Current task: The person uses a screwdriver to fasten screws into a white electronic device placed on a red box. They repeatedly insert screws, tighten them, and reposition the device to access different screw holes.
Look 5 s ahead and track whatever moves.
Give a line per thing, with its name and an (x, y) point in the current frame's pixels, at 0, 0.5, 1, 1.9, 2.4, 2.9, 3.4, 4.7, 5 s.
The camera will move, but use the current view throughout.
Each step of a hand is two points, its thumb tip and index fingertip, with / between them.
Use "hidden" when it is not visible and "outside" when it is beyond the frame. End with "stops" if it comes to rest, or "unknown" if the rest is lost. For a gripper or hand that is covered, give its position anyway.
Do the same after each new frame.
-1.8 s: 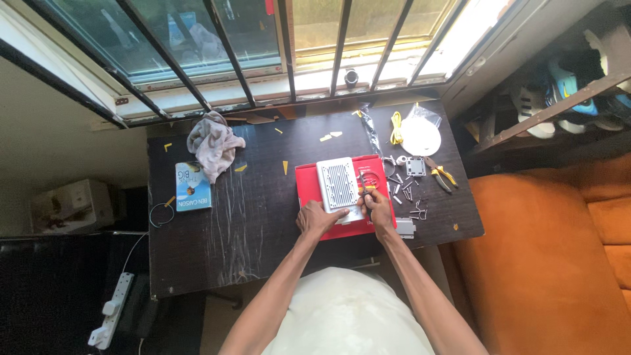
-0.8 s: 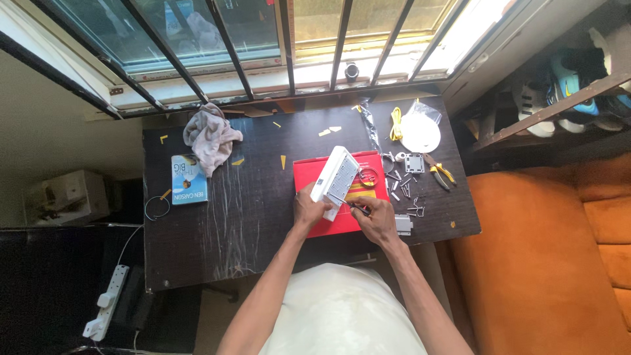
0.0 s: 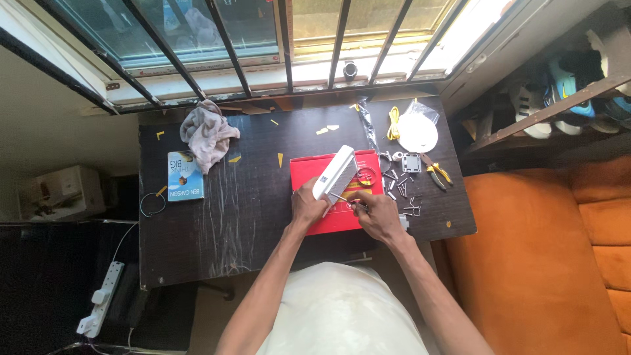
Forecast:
white electronic device: (335, 177) (332, 174) (329, 172) (326, 171) (326, 171) (328, 175) (327, 187) (322, 171) (319, 168)
black-handled screwdriver: (353, 204) (347, 203) (351, 207) (347, 208) (346, 206) (353, 201) (354, 192) (345, 198) (336, 208)
left hand: (326, 196)/(324, 178) (330, 198)/(321, 179) (324, 194)/(317, 176) (323, 194)/(316, 179) (323, 194)/(315, 179) (325, 191)/(312, 179) (319, 193)/(321, 194) (320, 192)/(310, 174) (319, 191)/(310, 180)
right hand: (355, 205)/(350, 200) (349, 209)/(339, 198) (347, 203)/(342, 205) (344, 199)/(339, 202) (341, 201)/(336, 203) (354, 202)/(349, 202) (335, 194)/(344, 192) (332, 204)/(342, 202) (330, 208)/(331, 201)

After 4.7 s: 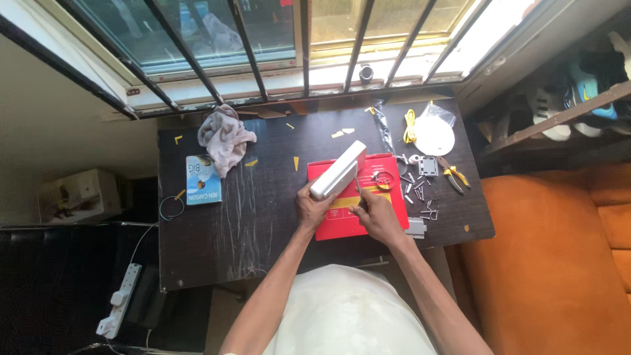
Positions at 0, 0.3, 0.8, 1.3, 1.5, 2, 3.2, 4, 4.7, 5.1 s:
black-handled screwdriver: (362, 199) (353, 209) (345, 207) (346, 207) (347, 208) (348, 208) (348, 205) (347, 207) stops
right hand: (348, 205)/(359, 203) (347, 209)/(347, 202) (341, 209)/(340, 199) stops

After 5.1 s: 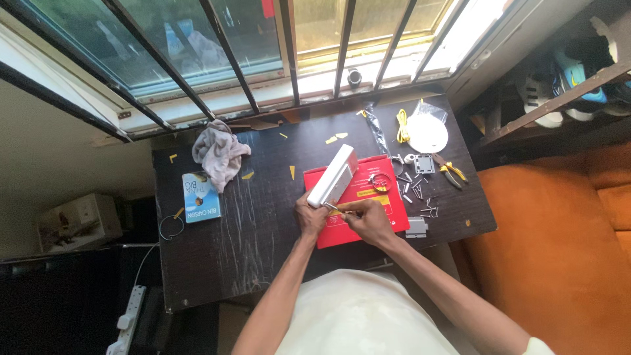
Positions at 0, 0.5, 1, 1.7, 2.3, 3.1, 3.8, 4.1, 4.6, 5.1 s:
white electronic device: (333, 177) (332, 177) (340, 209) (335, 198) (328, 201) (345, 193) (349, 197) (347, 198) (345, 193) (345, 193)
black-handled screwdriver: (344, 212) (366, 218) (383, 192) (377, 211) (358, 227) (379, 207) (375, 205) (375, 205) hidden hidden
left hand: (334, 200)/(324, 188) (333, 201)/(322, 197) (325, 222)/(322, 213) (318, 198)/(310, 180) (320, 196)/(301, 172) (343, 204)/(312, 180) (344, 207)/(319, 182) (342, 207)/(318, 180) (358, 195)/(357, 195) (349, 197)/(353, 202)
right hand: (341, 215)/(340, 207) (366, 215)/(359, 211) (375, 196)/(376, 196) (360, 216)/(370, 217) (341, 228)/(350, 233) (382, 196)/(381, 189) (393, 181)/(390, 181) (391, 180)/(390, 181) (362, 196)/(363, 195) (356, 199)/(355, 199)

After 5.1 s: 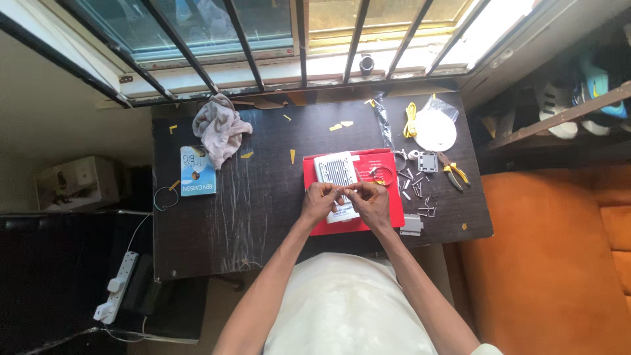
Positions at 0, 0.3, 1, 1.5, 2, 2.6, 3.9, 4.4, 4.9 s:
white electronic device: (338, 182) (338, 182) (334, 194) (333, 194) (334, 194) (337, 190) (344, 208) stops
black-handled screwdriver: hidden hidden hidden hidden hidden hidden (371, 189) (356, 191) (366, 171)
small metal screw: (344, 188) (340, 186) hidden hidden hidden hidden hidden (330, 193) (323, 179)
left hand: (341, 188)/(344, 193) (336, 184)/(338, 193) (318, 185)/(309, 170) (319, 188)/(309, 171) (317, 188)/(305, 168) (324, 185)/(308, 169) (328, 191)/(322, 180) (328, 189)/(331, 190) (320, 180)/(320, 178)
right hand: (347, 191)/(347, 190) (340, 187)/(340, 187) (319, 167)/(322, 166) (319, 168)/(320, 166) (319, 168)/(320, 166) (352, 172)/(356, 166) (374, 198)/(378, 194) (371, 190)/(366, 186) (358, 174)/(355, 170)

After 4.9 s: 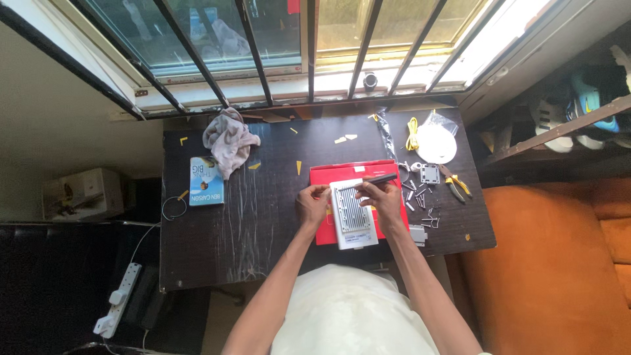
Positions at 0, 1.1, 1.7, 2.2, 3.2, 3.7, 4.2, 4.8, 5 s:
black-handled screwdriver: (373, 181) (360, 180) (348, 178) (347, 177) (345, 177) (340, 173) stops
left hand: (328, 190)/(328, 189) (333, 191)/(331, 191) (331, 191)/(330, 190) (341, 189)/(337, 185) (331, 188)/(335, 162) (339, 185)/(338, 178) (347, 191)/(339, 178) (337, 186)/(340, 165) (347, 185)/(339, 174)
right hand: (365, 184)/(363, 181) (353, 184)/(355, 179) (345, 186)/(341, 179) (333, 186)/(348, 182) (335, 181)/(344, 173) (329, 179)/(341, 165) (328, 180)/(351, 179) (337, 179)/(343, 173) (337, 173)/(353, 178)

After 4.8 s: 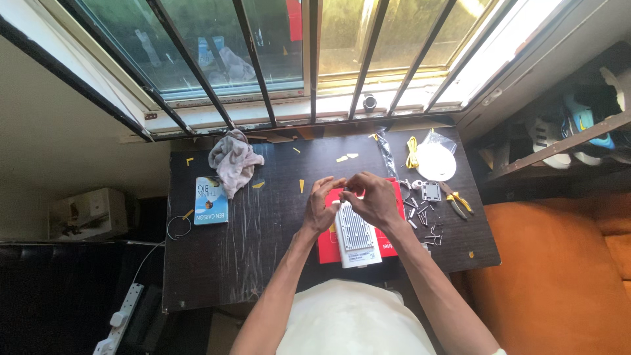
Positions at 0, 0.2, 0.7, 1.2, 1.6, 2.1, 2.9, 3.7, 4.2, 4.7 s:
right hand: (343, 195)/(348, 189) (342, 189)/(358, 194) (349, 190)/(342, 178) (342, 189)/(358, 191) (342, 179)/(349, 192) (344, 191)/(351, 190) (348, 193)/(343, 186) (340, 184)/(357, 196) (344, 192)/(345, 188) (338, 187)/(352, 192)

